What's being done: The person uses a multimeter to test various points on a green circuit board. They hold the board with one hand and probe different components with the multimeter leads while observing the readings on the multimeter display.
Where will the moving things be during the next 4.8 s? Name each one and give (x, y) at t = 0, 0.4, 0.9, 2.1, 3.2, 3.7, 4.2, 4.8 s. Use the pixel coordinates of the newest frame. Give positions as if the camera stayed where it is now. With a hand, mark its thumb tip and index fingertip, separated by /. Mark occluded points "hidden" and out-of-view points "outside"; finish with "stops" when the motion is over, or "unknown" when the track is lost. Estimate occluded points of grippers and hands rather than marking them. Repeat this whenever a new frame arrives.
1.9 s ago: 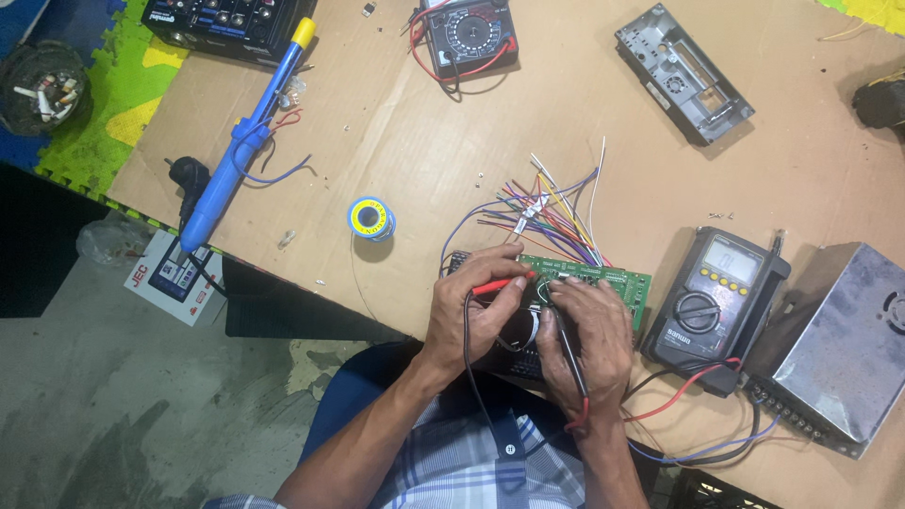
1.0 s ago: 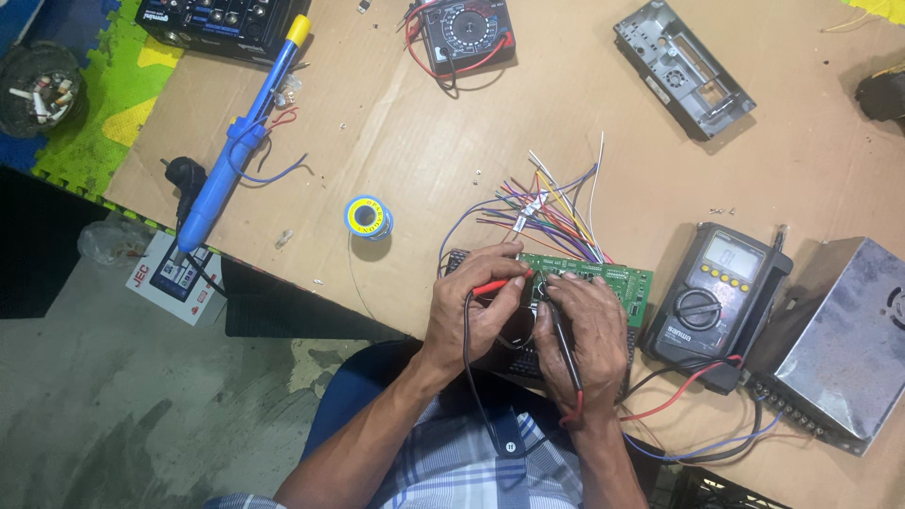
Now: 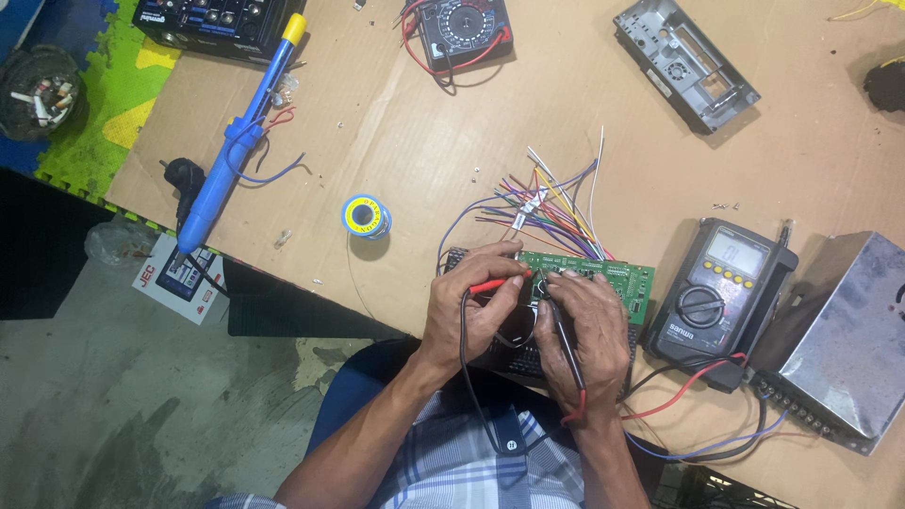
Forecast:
red multimeter probe: (491, 284) (490, 285) (487, 285) (516, 376) (559, 344) stops
black multimeter probe: (567, 344) (568, 346) (607, 366) (612, 419) (631, 383) (639, 376) stops
left hand: (518, 279)/(524, 274) (519, 279)/(525, 272) (515, 279)/(523, 267) (536, 365)/(535, 349) (580, 333)/(578, 316) (575, 330)/(577, 315) stops
right hand: (545, 303)/(550, 290) (546, 303)/(550, 290) (586, 328)/(599, 309) (585, 377)/(600, 362) (607, 339)/(614, 329) (605, 330)/(612, 323) stops

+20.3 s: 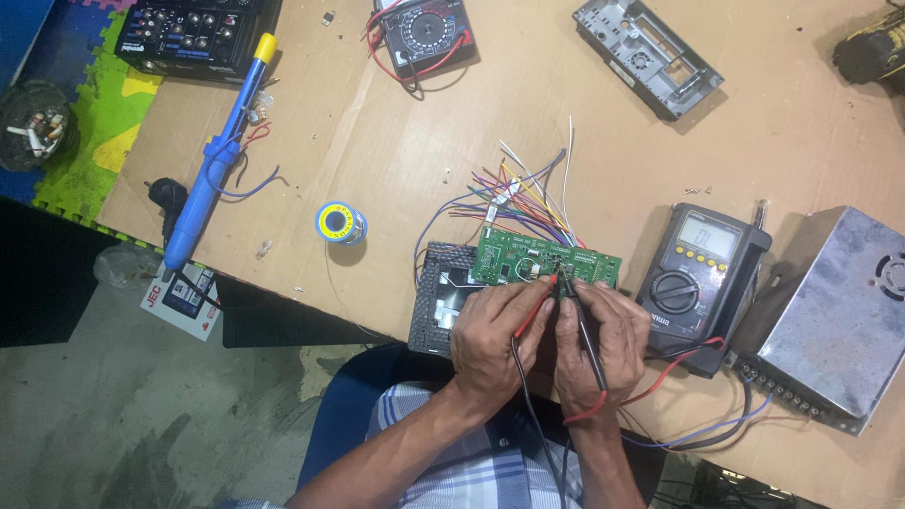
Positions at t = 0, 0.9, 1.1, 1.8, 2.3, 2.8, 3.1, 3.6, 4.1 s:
black multimeter probe: (587, 339) (596, 340) (615, 335) (649, 280) (642, 272) (641, 269) (643, 268) (645, 267) (641, 248)
right hand: (569, 301)/(580, 290) (575, 302)/(585, 286) (594, 301)/(611, 280) (585, 268)/(587, 259) (582, 265)/(581, 256) (581, 266)/(580, 256) (593, 261)/(583, 255) (595, 262)/(585, 257) (588, 255)/(578, 247)

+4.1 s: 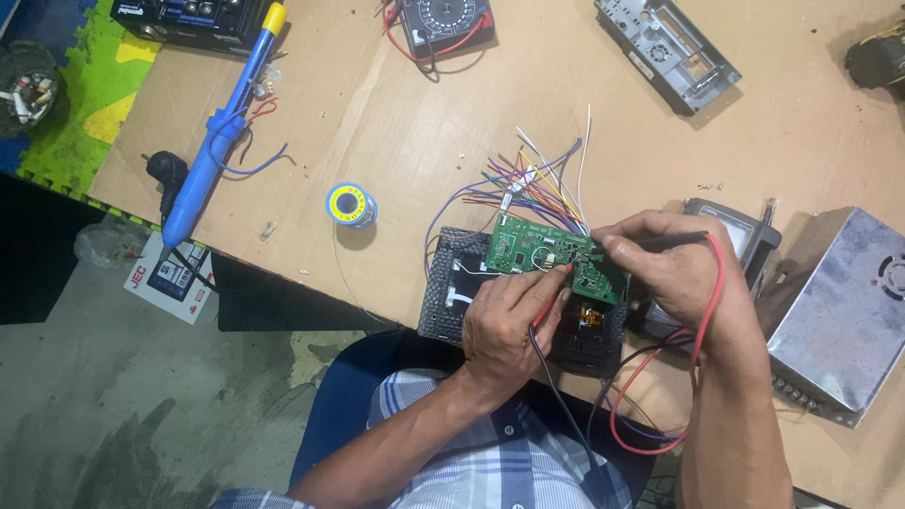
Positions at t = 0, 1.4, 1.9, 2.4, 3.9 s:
black multimeter probe: (662, 240) (658, 322) (649, 323) stops
right hand: (608, 245)/(596, 238) (615, 285)/(619, 275) (606, 287)/(608, 276) stops

